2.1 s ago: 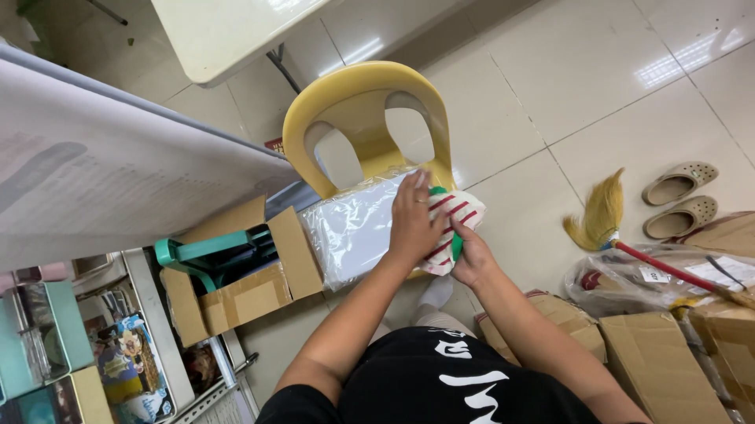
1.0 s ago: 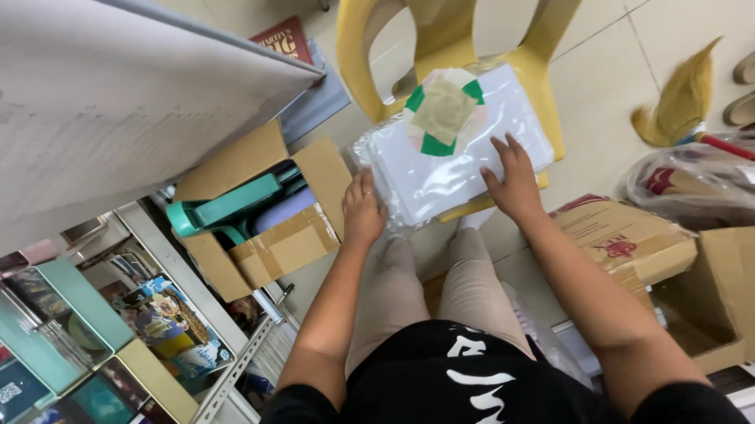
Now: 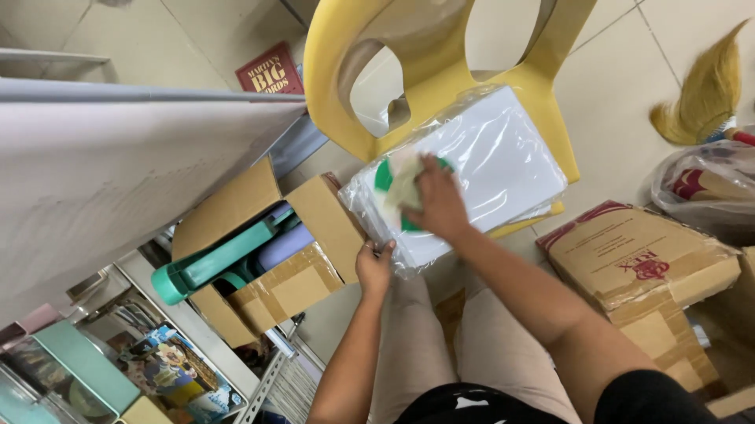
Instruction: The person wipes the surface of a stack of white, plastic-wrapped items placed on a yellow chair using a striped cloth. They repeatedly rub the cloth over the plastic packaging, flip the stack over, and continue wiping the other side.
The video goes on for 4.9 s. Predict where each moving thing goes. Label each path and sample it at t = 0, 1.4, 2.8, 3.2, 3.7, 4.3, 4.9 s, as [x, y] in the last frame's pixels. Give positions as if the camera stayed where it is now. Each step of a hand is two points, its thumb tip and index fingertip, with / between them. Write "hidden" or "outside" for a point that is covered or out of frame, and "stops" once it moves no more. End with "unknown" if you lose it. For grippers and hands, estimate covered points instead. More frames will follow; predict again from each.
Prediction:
red-striped cloth with green patches: [409, 188] [463, 196] [402, 171] [498, 180] [517, 151] [599, 184] [600, 184]
white paper pack in loose plastic: [458, 177] [464, 168] [466, 176] [458, 182] [448, 187] [545, 294] [515, 301]
left hand: [392, 244]/[382, 251] [390, 239]/[381, 247] [388, 248]/[376, 249] [391, 250]/[380, 252] [361, 197]/[345, 195] [465, 307]/[469, 304] [439, 351]/[449, 353]
right hand: [403, 211]/[416, 178] [450, 215]/[438, 192] [399, 195]/[383, 173] [482, 200]/[482, 174] [501, 161]/[527, 127] [575, 175]/[612, 158] [581, 169]/[587, 125]

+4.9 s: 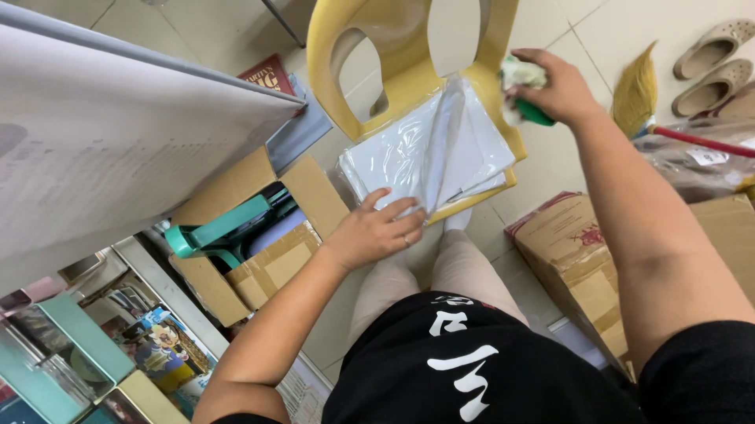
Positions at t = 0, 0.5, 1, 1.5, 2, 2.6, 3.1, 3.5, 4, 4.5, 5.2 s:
red-striped cloth with green patches: [523, 87] [476, 95] [549, 166] [568, 239] [507, 217] [539, 143] [398, 165] [419, 94] [484, 87] [467, 172] [483, 145]
white paper pack in loose plastic: [454, 147] [444, 153] [439, 154] [442, 164] [435, 161] [424, 141] [416, 127] [414, 134] [420, 136] [426, 130] [440, 144]
left hand: [407, 233]/[414, 230] [388, 224]/[399, 219] [346, 200]/[351, 189] [375, 213]/[379, 204] [368, 216]/[373, 207] [387, 209]/[390, 207] [375, 215]/[378, 213] [372, 220]/[377, 215] [377, 219]/[382, 215] [381, 219]/[385, 214] [383, 216]/[381, 213]
right hand: [514, 91]/[514, 55] [483, 92]/[471, 75] [557, 149]/[553, 139] [582, 215]/[584, 218] [515, 200]/[520, 193] [547, 129]/[563, 130] [410, 184]/[381, 173] [417, 129]/[407, 104] [464, 115]/[463, 90] [484, 191]/[452, 178] [481, 174]/[474, 151]

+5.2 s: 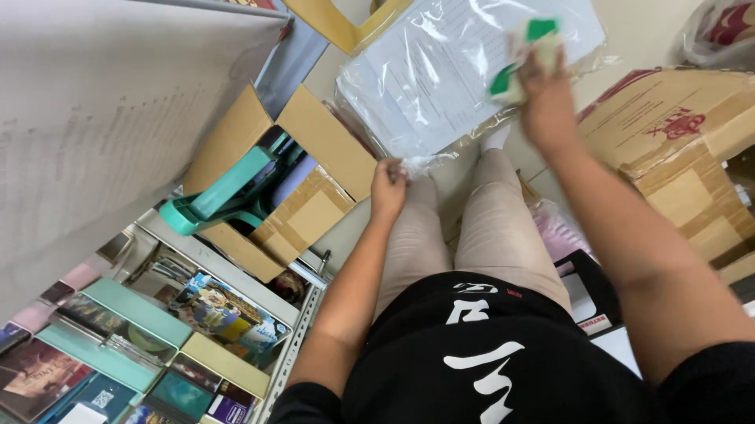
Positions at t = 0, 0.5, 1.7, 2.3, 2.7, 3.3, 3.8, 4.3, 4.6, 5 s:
red-striped cloth with green patches: [527, 59] [487, 93] [371, 92] [441, 153] [639, 62] [606, 103] [726, 16] [368, 208] outside [499, 105]
white paper pack in loose plastic: [466, 65] [461, 63] [438, 82] [455, 71] [477, 55] [474, 62] [591, 86] [335, 132] [307, 146] [348, 157]
left hand: [407, 171]/[404, 166] [410, 163]/[398, 162] [398, 187]/[396, 185] [406, 182]/[407, 180] [419, 167]/[411, 158] [490, 123]/[505, 90] [470, 124]/[495, 98] [289, 119]/[315, 98] [214, 188]/[242, 160] [212, 147]/[235, 119]
right hand: [526, 101]/[515, 70] [489, 138]/[468, 115] [397, 113]/[374, 110] [474, 165]/[443, 162] [625, 105]/[617, 72] [607, 114]/[615, 86] [680, 69]/[716, 19] [418, 205]/[382, 191] [389, 46]/[373, 8] [494, 117]/[445, 111]

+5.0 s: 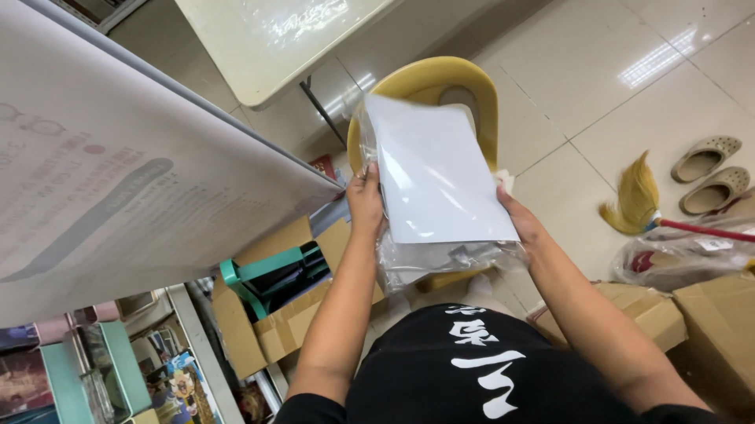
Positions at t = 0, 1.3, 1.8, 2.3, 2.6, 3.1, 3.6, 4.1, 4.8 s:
red-striped cloth with green patches: [504, 181] [552, 221] stops
white paper pack in loose plastic: [434, 179] [494, 221] [679, 360] outside outside outside outside outside hidden
left hand: [372, 164]/[384, 159] [461, 197]/[472, 197] [597, 291]/[604, 296] outside outside outside [576, 319]/[573, 306] [471, 257]/[468, 249] [464, 255]/[457, 250]
right hand: [502, 188]/[475, 192] [553, 246]/[528, 245] [639, 392]/[651, 363] outside outside outside outside [587, 345]/[589, 334] [542, 260]/[526, 246]

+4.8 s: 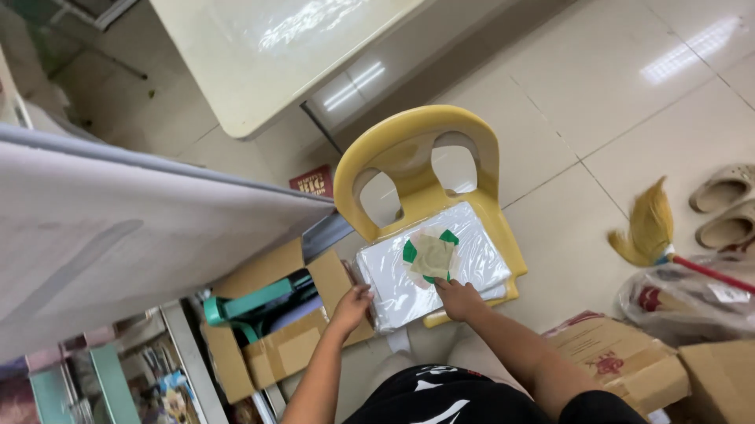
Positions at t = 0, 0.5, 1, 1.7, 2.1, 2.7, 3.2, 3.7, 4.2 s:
red-striped cloth with green patches: [431, 257] [442, 281] [520, 234] [488, 266] [487, 279] [550, 298] [514, 300] [478, 248] [450, 261]
left hand: [370, 291]/[369, 284] [443, 291]/[443, 254] [485, 230]/[502, 229] [521, 309]/[542, 276] [483, 293]/[470, 248] [385, 314]/[365, 308] [389, 313]/[383, 312] [381, 310]/[377, 311] [391, 315]/[383, 316]
right hand: [448, 302]/[438, 285] [459, 299]/[440, 284] [488, 260]/[487, 232] [499, 266]/[492, 254] [485, 277]/[482, 260] [559, 290]/[562, 283] [522, 295]/[524, 288] [488, 277]/[486, 260] [444, 280]/[433, 258]

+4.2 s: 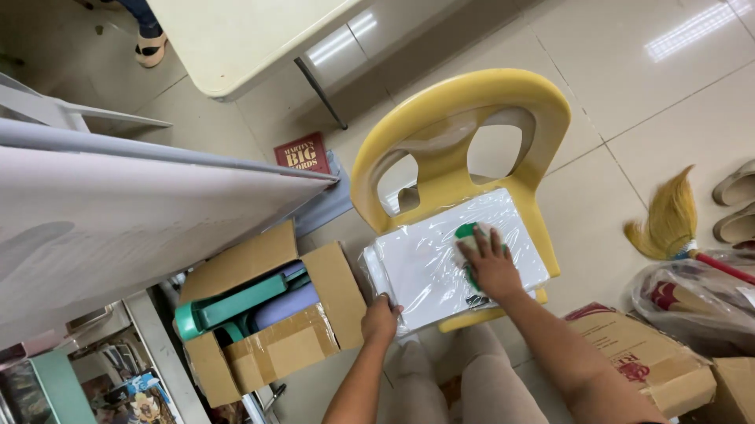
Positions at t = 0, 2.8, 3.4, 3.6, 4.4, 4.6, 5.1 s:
red-striped cloth with green patches: [475, 250] [478, 251] [418, 269] [392, 271] [403, 265] [466, 272] [560, 351]
wrapped white paper pack with black label: [458, 259] [454, 253] [454, 253] [448, 258] [445, 257] [462, 264] [500, 275]
left hand: [400, 307]/[390, 307] [320, 221]/[314, 183] [382, 312]/[369, 279] [394, 330]/[375, 298] [386, 314]/[377, 318] [407, 308]/[404, 309] [475, 341]/[458, 326]
right hand: [467, 272]/[457, 245] [473, 268]/[474, 239] [425, 292]/[409, 267] [401, 290]/[381, 270] [409, 288]/[386, 268] [468, 275]/[464, 255] [557, 367]/[569, 329]

